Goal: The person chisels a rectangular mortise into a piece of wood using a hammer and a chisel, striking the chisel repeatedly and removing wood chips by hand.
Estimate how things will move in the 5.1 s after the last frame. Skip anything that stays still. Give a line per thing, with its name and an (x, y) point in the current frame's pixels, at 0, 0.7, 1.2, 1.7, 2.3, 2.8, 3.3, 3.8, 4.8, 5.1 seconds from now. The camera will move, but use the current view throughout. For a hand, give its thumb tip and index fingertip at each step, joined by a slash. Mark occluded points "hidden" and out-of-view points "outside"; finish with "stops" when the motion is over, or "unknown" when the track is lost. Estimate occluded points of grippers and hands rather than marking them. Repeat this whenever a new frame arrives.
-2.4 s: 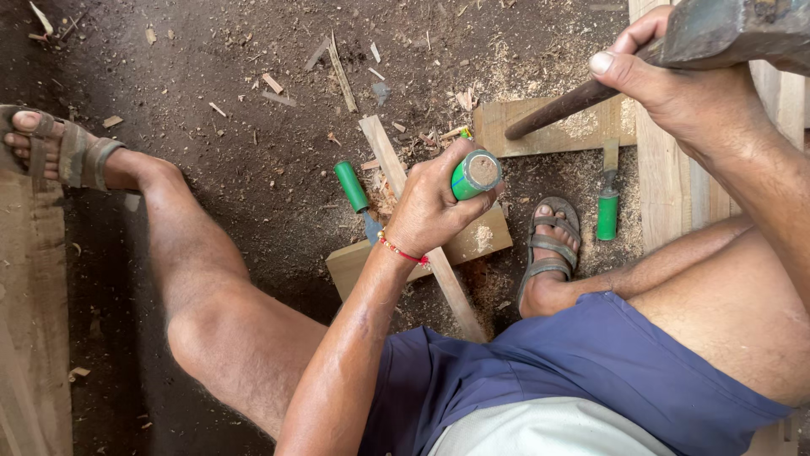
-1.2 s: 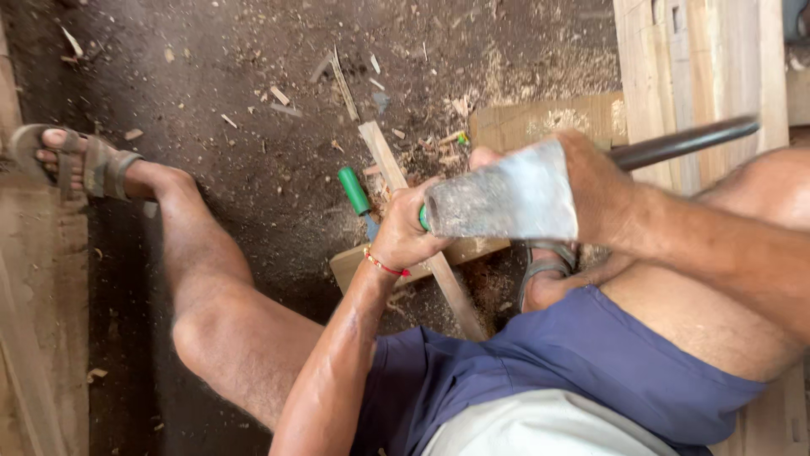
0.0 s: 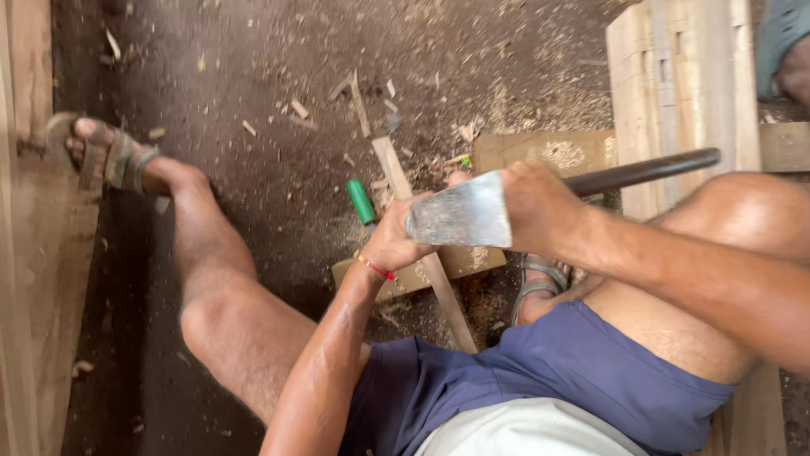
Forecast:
adze-shaped steel hammer with dark handle: (481, 210) (572, 159) (611, 64) (635, 64) (634, 56) (618, 67) (614, 71) (595, 81) (318, 261) (352, 239)
narrow chisel with green handle: (411, 225) (403, 170) (385, 188) (355, 236) (355, 235) (355, 237) (353, 238) (350, 238) (377, 248) (383, 257)
left hand: (449, 240)/(450, 216) (431, 169)/(415, 167) (438, 193)/(412, 191) (352, 221)/(332, 227) (357, 227)/(337, 229) (358, 229)/(338, 231) (353, 232)/(334, 231) (347, 235)/(328, 237) (399, 232)/(377, 210) (411, 236)/(388, 212)
right hand: (465, 220)/(470, 216) (490, 164)/(507, 168) (522, 98)/(542, 93) (543, 80)/(562, 69) (542, 82)/(562, 71) (528, 93)/(548, 79) (526, 98)/(546, 85) (507, 115)/(520, 104) (357, 217)/(354, 209) (395, 206)/(383, 200)

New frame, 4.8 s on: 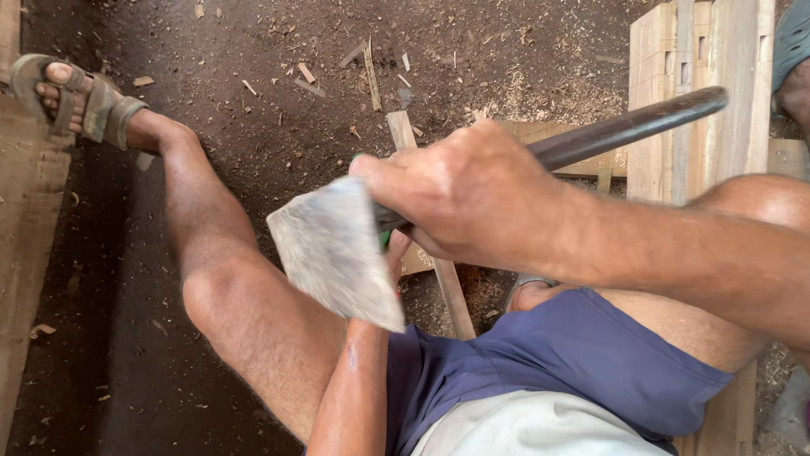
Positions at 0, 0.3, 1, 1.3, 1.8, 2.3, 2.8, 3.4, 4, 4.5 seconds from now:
adze-shaped steel hammer with dark handle: (352, 243) (380, 223) (445, 241) (475, 237) (531, 249) (539, 227) (630, 149) (644, 102) (652, 92) (652, 87)
narrow chisel with green handle: (385, 237) (391, 247) hidden hidden hidden hidden (413, 158) (429, 163) (422, 181) (412, 154)
left hand: (410, 222)/(387, 198) (421, 226)/(399, 201) (439, 224)/(421, 201) (444, 220)/(428, 196) (445, 217)/(436, 198) (447, 216)/(450, 198) (444, 161)/(427, 159) (470, 153)/(449, 160) (467, 183)/(445, 184) (425, 152)/(408, 124)
right hand: (396, 199)/(396, 190) (428, 192)/(417, 185) (443, 205)/(455, 196) (459, 216)/(470, 192) (475, 226)/(497, 199) (501, 220)/(503, 202) (534, 139)/(552, 148) (549, 109)/(567, 119) (554, 97)/(568, 108) (554, 96)/(568, 105)

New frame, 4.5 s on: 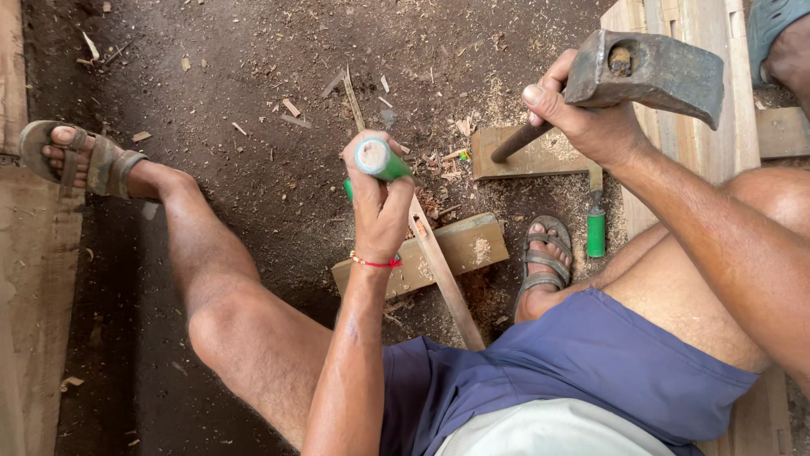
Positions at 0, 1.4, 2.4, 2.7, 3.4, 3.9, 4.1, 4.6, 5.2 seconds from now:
adze-shaped steel hammer with dark handle: (626, 76) (575, 71) (567, 78) (568, 81) (538, 282) (562, 269) (541, 201) (534, 213) (623, 218)
narrow chisel with green handle: (392, 170) (453, 259) (449, 251) (446, 249) (445, 241) (448, 247) (427, 230) stops
left hand: (405, 166)/(384, 141) (499, 288)/(488, 270) (495, 268)/(480, 251) (488, 269)/(472, 247) (489, 251)/(470, 237) (470, 256)/(468, 226) (457, 247)/(460, 210) (446, 236)/(452, 208) (442, 236)/(451, 215)
right hand: (528, 96)/(545, 103) (512, 99)/(530, 105) (503, 106)/(522, 111) (503, 109)/(523, 113) (575, 254)/(538, 229) (526, 238)/(513, 209) (497, 260)/(474, 214) (486, 237)/(474, 216) (538, 226)/(524, 202)

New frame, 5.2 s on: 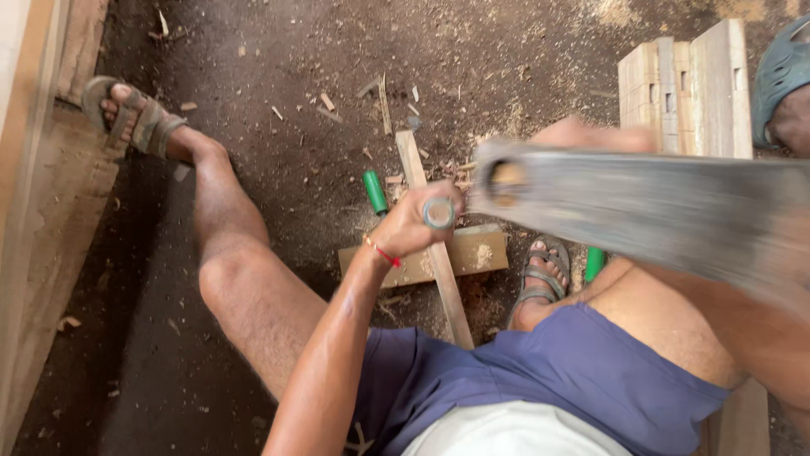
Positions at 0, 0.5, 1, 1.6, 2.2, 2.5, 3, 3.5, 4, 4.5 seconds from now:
adze-shaped steel hammer with dark handle: (614, 203) (602, 167) (568, 153) (611, 160) (598, 203) (670, 118) (630, 106) (618, 89) (610, 92) (604, 95)
narrow chisel with green handle: (438, 214) (443, 219) (446, 228) (443, 221) (440, 214) (403, 163) (473, 252) (464, 245) stops
left hand: (448, 225)/(460, 207) (459, 226)/(461, 216) (460, 232)/(464, 220) (458, 228)/(459, 217) (471, 211)/(456, 206) (443, 155)/(421, 144) (495, 291)/(504, 267) (495, 275)/(491, 250) (491, 275)/(491, 252) (487, 274)/(490, 248)
right hand: (537, 205)/(527, 180) (531, 188)/(521, 170) (521, 176)/(509, 157) (522, 166)/(531, 137) (493, 181)/(502, 171) (563, 122)/(584, 120) (561, 115)/(584, 116) (566, 108)/(592, 105) (559, 113)/(585, 109) (554, 113)/(580, 110)

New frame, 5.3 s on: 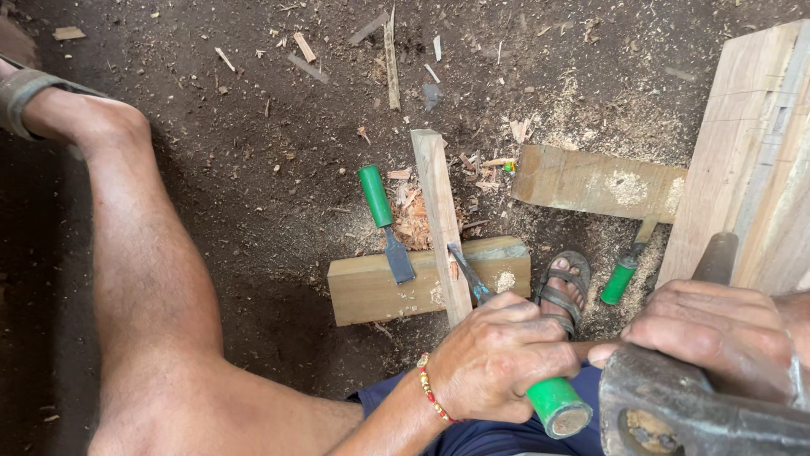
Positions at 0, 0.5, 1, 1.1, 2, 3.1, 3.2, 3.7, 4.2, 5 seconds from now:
adze-shaped steel hammer with dark handle: (683, 408) (750, 308) (602, 432) (608, 445) outside (590, 309) (639, 345) (679, 332) (702, 382) (786, 287)
narrow chisel with green handle: (519, 348) (507, 343) (507, 345) (503, 346) (488, 290) (463, 279) (468, 297) (465, 287) (463, 270) (444, 179)
left hand: (540, 400)/(564, 376) (536, 402)/(544, 370) (543, 388)/(549, 356) (536, 386)/(548, 360) (488, 321)/(513, 301) (494, 313)/(507, 287) (484, 305)/(501, 282) (486, 294)/(493, 283) (483, 294)/(485, 282) (475, 166)/(467, 162)
right hand: (612, 380)/(620, 323) (640, 416)/(623, 405) (624, 394)/(598, 358) (629, 389)/(608, 359) outside (590, 326)/(585, 316) (609, 342)/(605, 336) (616, 334)/(609, 323) (619, 361)/(641, 351) (647, 264)/(668, 260)

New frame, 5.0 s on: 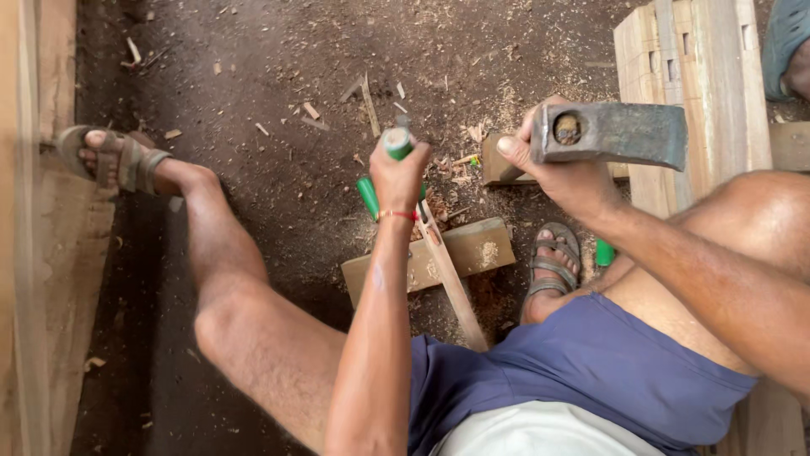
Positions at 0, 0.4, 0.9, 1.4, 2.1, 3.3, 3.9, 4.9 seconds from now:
adze-shaped steel hammer with dark handle: (589, 134) (606, 108) (602, 93) (616, 103) (605, 102) (427, 288) (424, 214) (487, 228)
narrow chisel with green handle: (404, 162) (390, 163) (407, 155) (380, 228) (364, 252) hidden (407, 248) (417, 250)
left hand: (422, 150)/(415, 148) (397, 113)/(384, 117) (417, 107)/(411, 118) (403, 228)/(380, 216) (367, 263)/(341, 254) (412, 237)/(396, 214) (436, 233)/(425, 214) (445, 249)/(436, 232)
right hand: (502, 146)/(524, 146) (524, 120)/(539, 117) (516, 116)/(529, 118) (527, 122)/(541, 123) (520, 123)/(537, 128) (414, 271)/(414, 246) (458, 221)/(455, 216) (469, 234)/(487, 211)

